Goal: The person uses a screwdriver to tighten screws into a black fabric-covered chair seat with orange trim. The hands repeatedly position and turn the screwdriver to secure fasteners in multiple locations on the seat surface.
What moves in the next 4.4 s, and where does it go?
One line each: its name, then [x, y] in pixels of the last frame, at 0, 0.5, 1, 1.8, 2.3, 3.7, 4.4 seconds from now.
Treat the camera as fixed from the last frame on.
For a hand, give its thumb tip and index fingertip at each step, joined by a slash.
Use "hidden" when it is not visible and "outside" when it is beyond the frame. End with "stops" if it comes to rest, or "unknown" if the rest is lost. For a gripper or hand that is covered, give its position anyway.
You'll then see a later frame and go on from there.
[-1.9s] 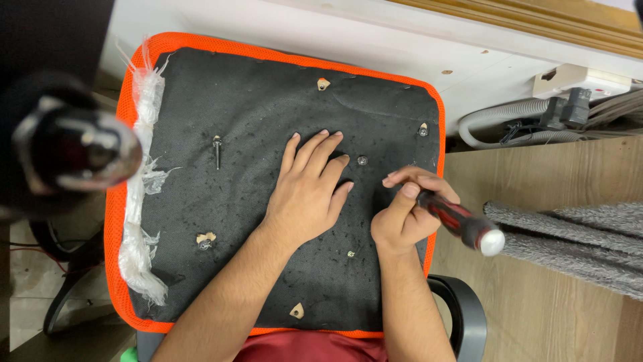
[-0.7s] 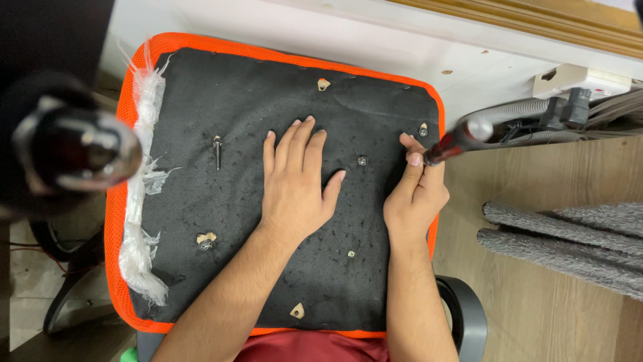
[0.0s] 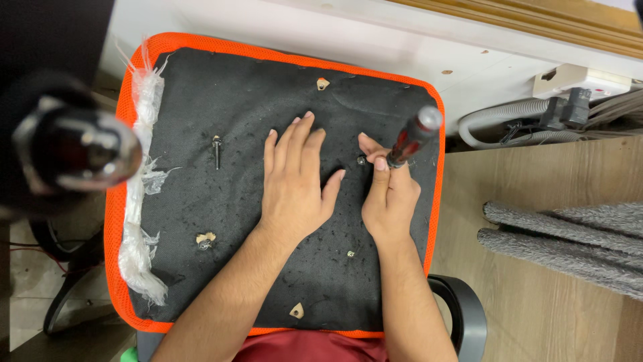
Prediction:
red and black screwdriver: [404, 148] [427, 152] [382, 195] [451, 152] [411, 176] [400, 149] [401, 150]
left hand: [339, 173]/[319, 131] [340, 173]/[325, 135] [342, 181]/[327, 133] [352, 188]/[343, 146] [350, 190]/[338, 146] [353, 201]/[361, 159] [359, 202]/[367, 165]
right hand: [381, 158]/[373, 162] [406, 155]/[396, 163] [353, 175]/[352, 179] [403, 158]/[404, 164] [376, 149]/[367, 144] [365, 147]/[359, 134] [369, 152]/[363, 146]

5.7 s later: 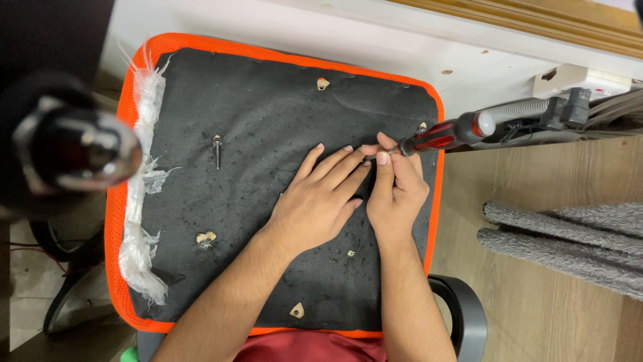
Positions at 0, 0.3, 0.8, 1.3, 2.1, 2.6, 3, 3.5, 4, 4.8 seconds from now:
red and black screwdriver: [428, 140] [413, 161] [416, 154] [425, 147] [422, 155] [408, 151] [428, 153] [380, 160] [389, 149] [413, 143]
right hand: [383, 152]/[372, 148] [371, 154]/[375, 150] [375, 153]/[374, 153] [377, 152]/[378, 146] [373, 156]/[370, 150] [375, 158]/[385, 137] [380, 153]/[380, 148] [365, 158]/[359, 151] [372, 155]/[363, 151] [374, 154]/[366, 148]

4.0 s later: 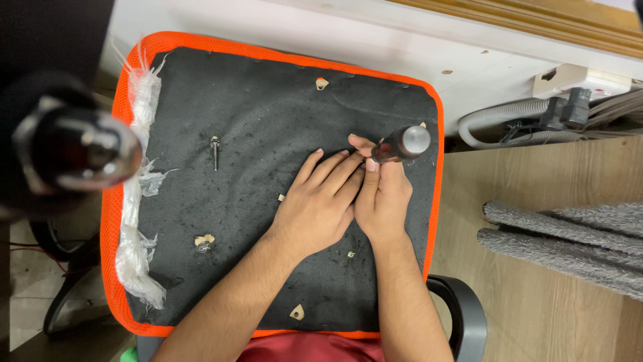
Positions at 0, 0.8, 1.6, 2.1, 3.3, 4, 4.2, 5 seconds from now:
red and black screwdriver: [390, 150] [413, 143] [383, 159] [396, 152] [409, 143] [402, 160] [395, 157] [411, 151]
left hand: [356, 199]/[361, 169] [361, 204]/[366, 166] [359, 205]/[361, 169] [362, 203]/[364, 167] [362, 160]/[364, 147] [369, 161]/[368, 150] stops
right hand: [373, 156]/[363, 151] [375, 154]/[366, 148] [359, 155]/[369, 153] [368, 157]/[370, 149] [372, 155]/[369, 147] stops

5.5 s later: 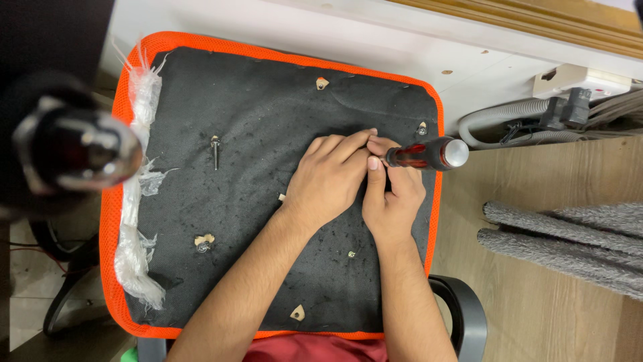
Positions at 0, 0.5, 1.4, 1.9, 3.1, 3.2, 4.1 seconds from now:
red and black screwdriver: [409, 156] [406, 160] [397, 156] [405, 157] [400, 164] [402, 172] [406, 165]
left hand: [366, 162]/[369, 155] [366, 160]/[367, 158] [366, 158]/[363, 158] [365, 160]/[364, 159] [361, 163]/[366, 143] [362, 165]/[372, 143] [362, 163]/[366, 132]

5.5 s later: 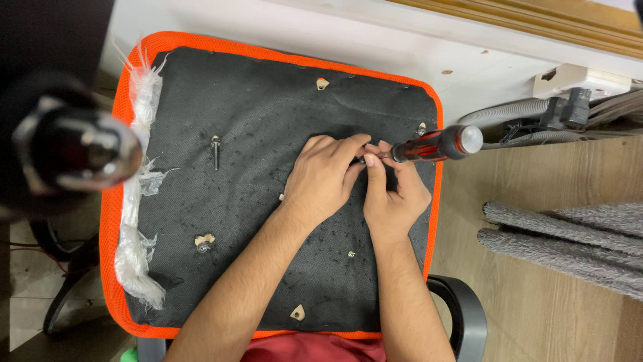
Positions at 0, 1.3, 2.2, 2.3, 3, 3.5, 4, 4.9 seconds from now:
red and black screwdriver: [417, 149] [454, 128] [413, 193] [412, 193] [439, 179] [435, 169] [459, 191] [440, 197]
dark metal screw: [361, 160] [344, 147] [323, 177] [323, 178] [347, 166] [363, 162] [365, 161] [369, 160]
left hand: [362, 163]/[365, 136] [344, 148]/[344, 136] [324, 192]/[324, 165] [322, 194]/[325, 168] [343, 168]/[342, 162] [349, 166]/[356, 157] [364, 171]/[369, 162] [367, 162]/[367, 150]
right hand: [372, 155]/[382, 147] [410, 160]/[420, 144] [365, 167]/[373, 163] [365, 166]/[372, 162] [391, 155]/[397, 152] [386, 157]/[394, 156] [410, 161]/[414, 160] [393, 163]/[397, 159]

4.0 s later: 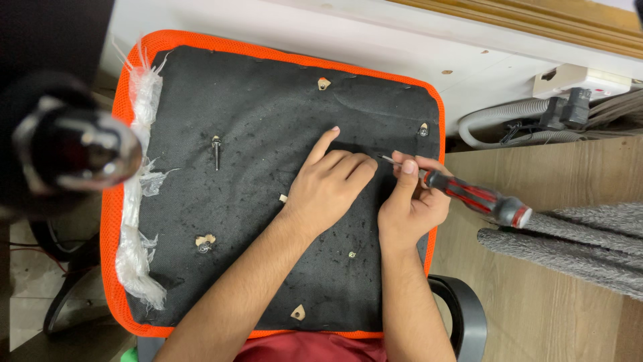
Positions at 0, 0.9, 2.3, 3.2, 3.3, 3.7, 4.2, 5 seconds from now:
red and black screwdriver: [459, 191] [440, 198] [389, 157] [434, 162] [432, 167] [406, 172] [411, 157] [406, 154]
right hand: [410, 161]/[414, 160] [393, 164]/[397, 159] [371, 149]/[376, 142] [382, 153]/[383, 149] [387, 157]/[386, 145] [371, 155]/[378, 154] stops

